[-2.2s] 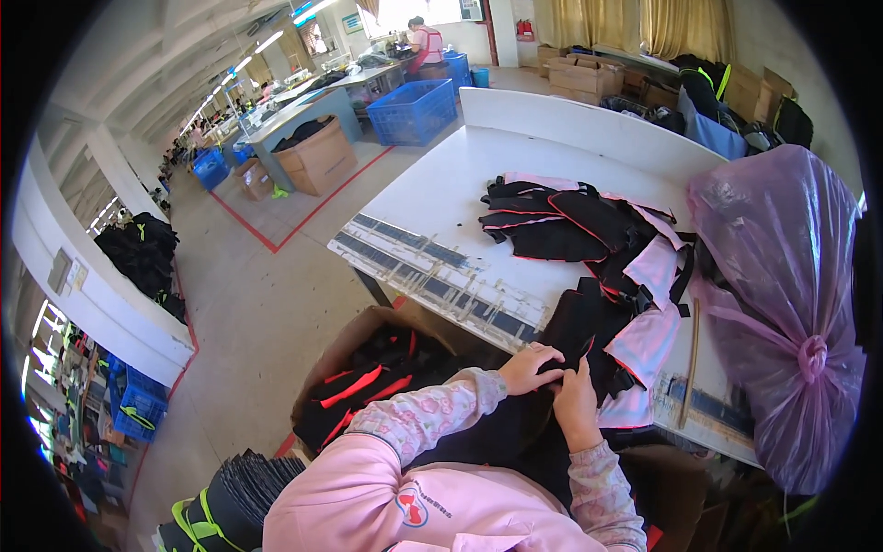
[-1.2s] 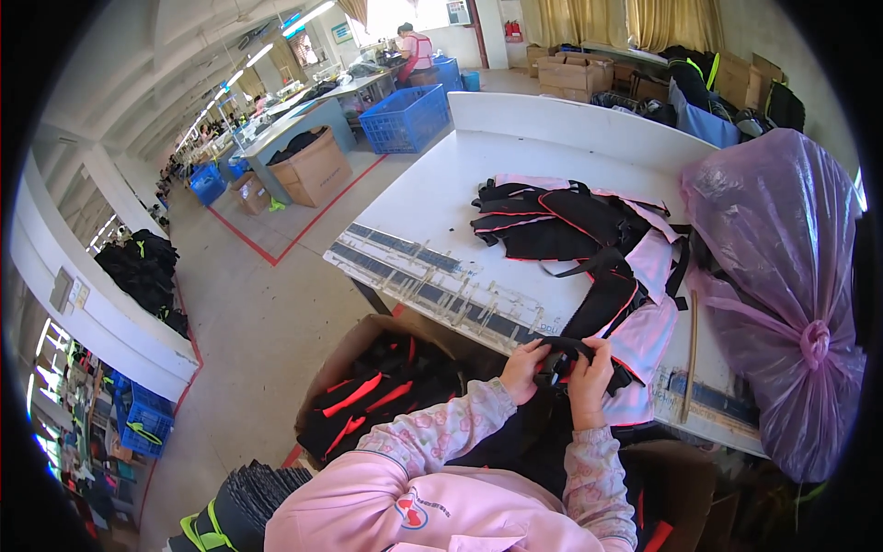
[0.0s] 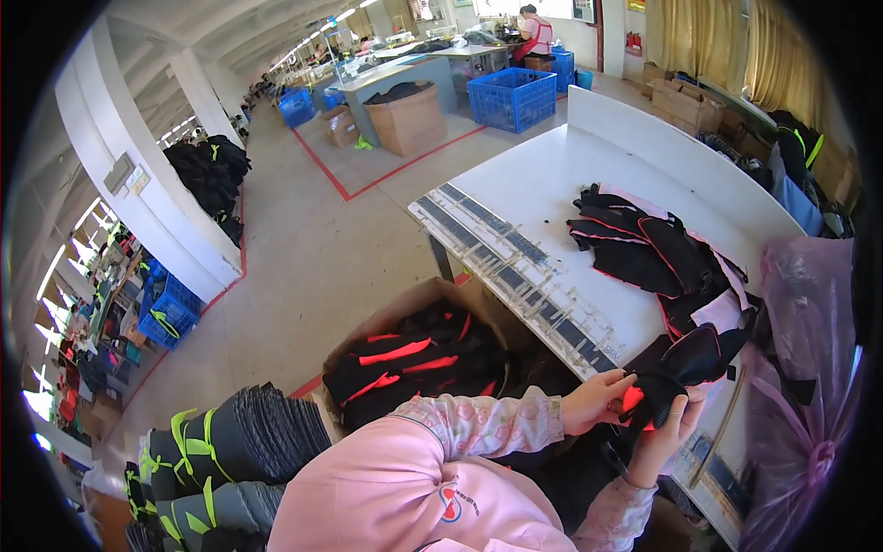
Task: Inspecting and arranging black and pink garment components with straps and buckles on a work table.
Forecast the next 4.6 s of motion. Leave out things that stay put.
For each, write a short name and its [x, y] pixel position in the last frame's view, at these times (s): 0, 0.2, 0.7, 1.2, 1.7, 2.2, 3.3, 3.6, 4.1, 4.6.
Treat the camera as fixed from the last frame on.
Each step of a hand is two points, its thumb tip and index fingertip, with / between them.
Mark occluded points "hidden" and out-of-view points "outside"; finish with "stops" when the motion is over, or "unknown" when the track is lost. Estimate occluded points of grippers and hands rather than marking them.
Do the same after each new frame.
black padded strap piece with red trim: [672, 375] [662, 378] [644, 385] [643, 363] [626, 363] [604, 298] hidden hidden hidden hidden
black padded strap piece with red trim: [669, 385] [669, 385] [669, 385] [669, 385] [669, 385] [669, 385] [630, 363] [614, 329] [611, 339] [614, 342]
left hand: [634, 375]/[640, 384] [629, 364]/[642, 374] [624, 343]/[632, 356] [626, 342]/[628, 331] [625, 357]/[620, 368] [613, 247]/[598, 248] [600, 363]/[586, 353] [595, 343]/[588, 316] [591, 395]/[606, 371] [594, 393]/[607, 377]
right hand: [687, 396]/[682, 397] [681, 403]/[684, 401] [684, 386]/[668, 382] [619, 383]/[633, 378] [602, 388]/[629, 392] [580, 384]/[578, 391] [625, 450]/[643, 431] [601, 393]/[625, 359] [607, 399]/[612, 394] [614, 387]/[620, 392]

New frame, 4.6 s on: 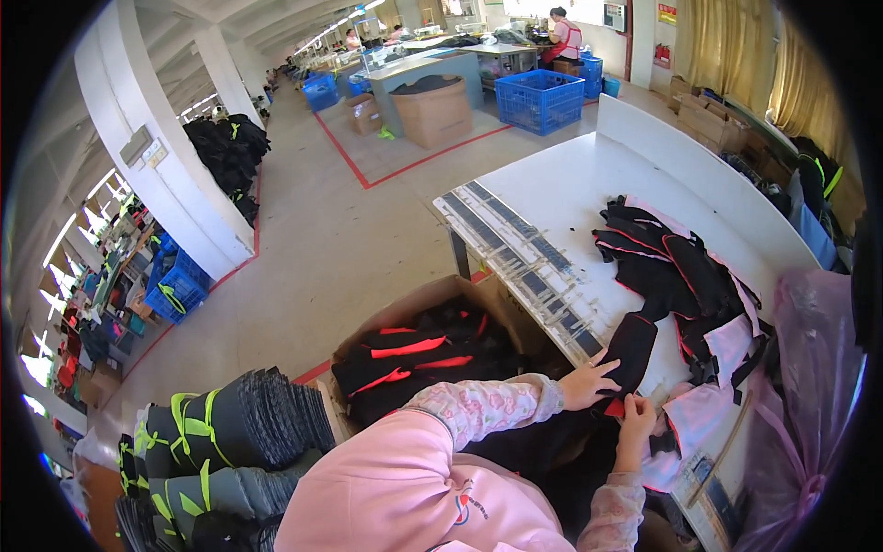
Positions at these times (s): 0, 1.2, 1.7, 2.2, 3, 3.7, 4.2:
black padded strap piece with red trim: [628, 356] [644, 398] [668, 390] [656, 409] [666, 385] [656, 358] [666, 413]
left hand: [603, 405]/[618, 390] [628, 392]/[635, 399] [638, 374]/[636, 384] [631, 383]/[647, 399] [640, 360]/[643, 355] [654, 321]/[637, 319] [693, 312]/[682, 311]
right hand: [623, 400]/[629, 405] [661, 402]/[659, 406] [683, 393]/[678, 394] [673, 411]/[668, 416] [639, 414]/[656, 403] [617, 404]/[614, 409] outside

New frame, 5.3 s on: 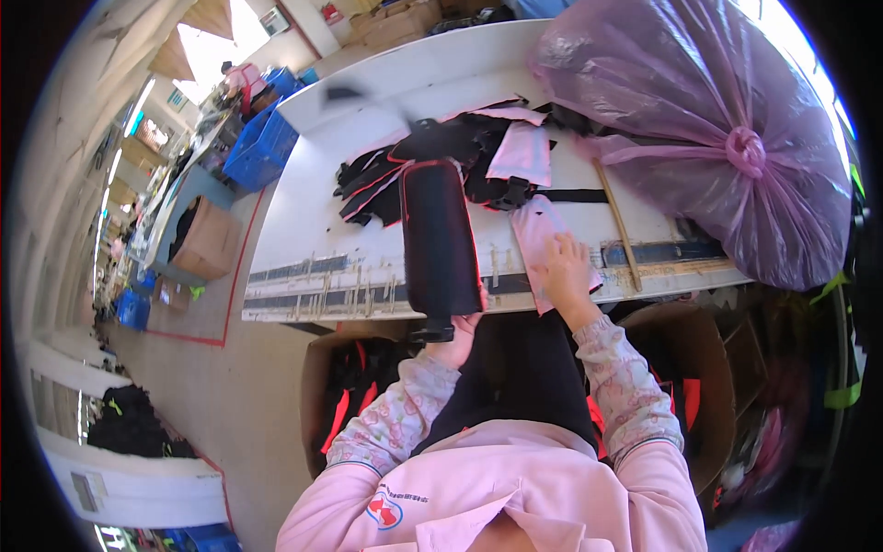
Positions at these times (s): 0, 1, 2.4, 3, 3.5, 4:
black and pink padded strap piece: [440, 241] [436, 280] [461, 288] [494, 309] [499, 298] [460, 291]
left hand: [447, 295]/[463, 281] [466, 326]/[456, 306] [433, 280]/[445, 278] [443, 301]/[471, 300] [455, 292]/[467, 298] [424, 277]/[437, 276]
right hand: [536, 270]/[542, 239] [477, 308]/[473, 296] [477, 270]/[471, 279] [527, 274]/[526, 281] [533, 261]/[523, 266] [486, 301]/[480, 294]

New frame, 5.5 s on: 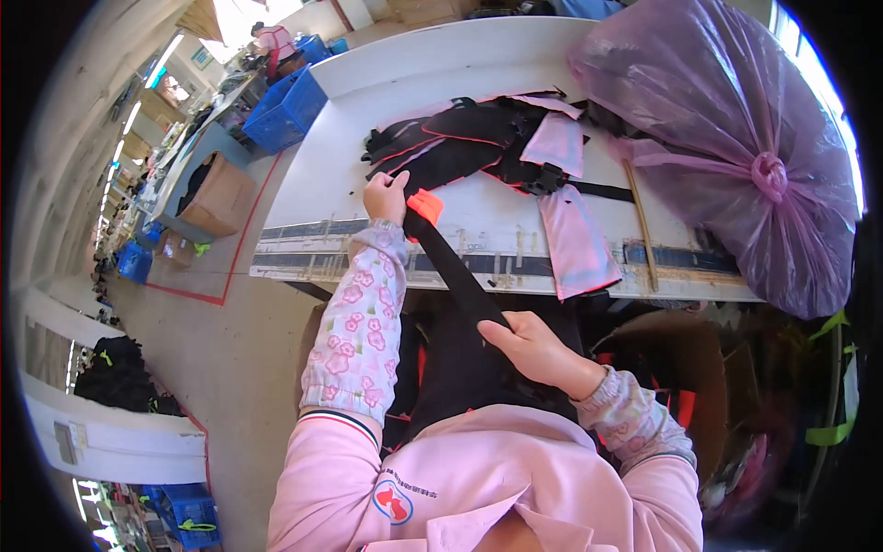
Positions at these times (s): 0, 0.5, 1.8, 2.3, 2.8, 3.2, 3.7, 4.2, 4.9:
black and pink padded strap piece: [424, 221] [554, 310] hidden hidden hidden hidden hidden hidden hidden
black and pink padded strap piece: [577, 244] [577, 244] [506, 251] [526, 252] [539, 257] [548, 257] [562, 261] [544, 264] [546, 275]
left hand: [405, 174]/[394, 190] [496, 159]/[498, 167] [526, 323]/[530, 328] [525, 312]/[528, 276] [543, 320]/[543, 300] [548, 303]/[547, 291] [532, 285]/[545, 281] [515, 265]/[535, 272] [505, 264]/[525, 266]
right hand: [481, 328]/[491, 347] [632, 463]/[634, 466] [529, 280]/[531, 265] [542, 314]/[549, 288] [556, 311]/[564, 309] [574, 296]/[575, 292] [583, 288]/[581, 285] [559, 274]/[558, 276] [588, 272]/[580, 273]

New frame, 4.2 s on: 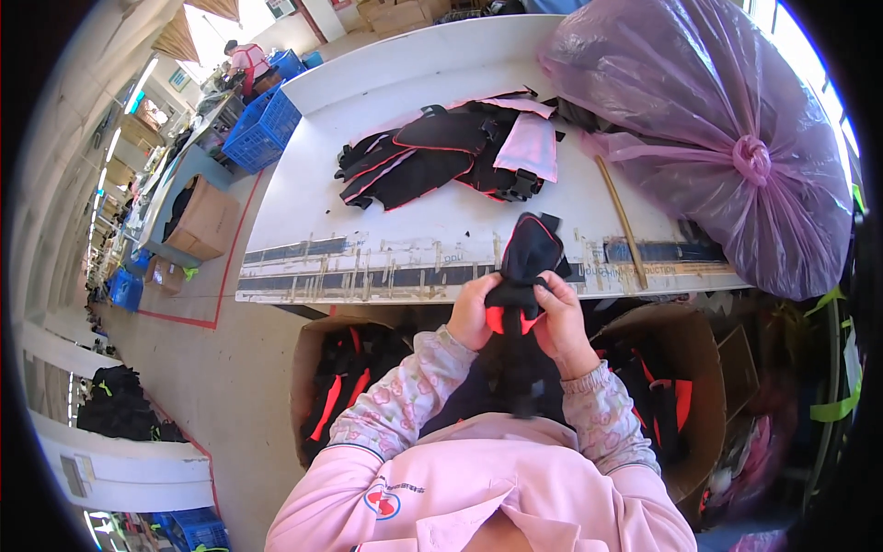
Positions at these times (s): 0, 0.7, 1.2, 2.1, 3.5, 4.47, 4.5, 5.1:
black and pink padded strap piece: [524, 276] [525, 287] [534, 278] [517, 277] [544, 288] hidden hidden hidden
black and pink padded strap piece: [528, 146] [528, 146] [528, 146] [528, 146] [528, 146] [537, 171] [510, 168] [497, 237]
black padded strap piece with buckle: hidden hidden hidden hidden hidden [489, 217] [468, 219] [490, 207]
left hand: [497, 276]/[518, 283] [486, 277]/[506, 277] [482, 270]/[499, 273] [515, 286]/[512, 272] [489, 169]/[481, 176] [464, 261]/[461, 251] [453, 253]/[451, 243] [490, 277]/[492, 259]
right hand: [542, 283]/[540, 286] [572, 280]/[563, 281] [589, 271]/[570, 278] [516, 304]/[535, 288] [607, 439]/[616, 438] [534, 201]/[534, 200] [525, 193]/[525, 191] [525, 296]/[529, 264]

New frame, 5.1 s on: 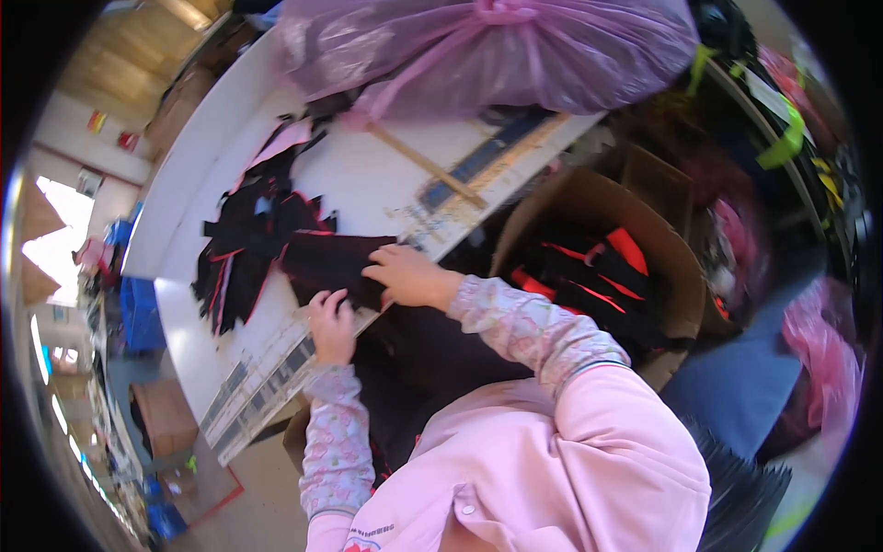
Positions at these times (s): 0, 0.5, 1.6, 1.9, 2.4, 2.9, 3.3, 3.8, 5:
black and pink padded strap piece: [338, 262] [356, 267] [382, 229] [418, 245] [399, 289] [392, 283] [396, 293] [391, 276] [321, 249]
left hand: [347, 307]/[337, 291] [405, 309]/[376, 281] [371, 296]/[368, 279] [373, 294]/[385, 275] [334, 298]/[356, 294] [334, 312]/[343, 305] [339, 316]/[353, 300] [352, 310]/[363, 293] [325, 252]/[317, 267]
right hand: [387, 298]/[368, 271] [414, 295]/[388, 284] [398, 260]/[397, 259] [409, 236]/[408, 235] [380, 285]/[364, 280] [397, 276]/[400, 278] [400, 252]/[389, 262] [400, 254]/[394, 265] [340, 272]/[355, 257]

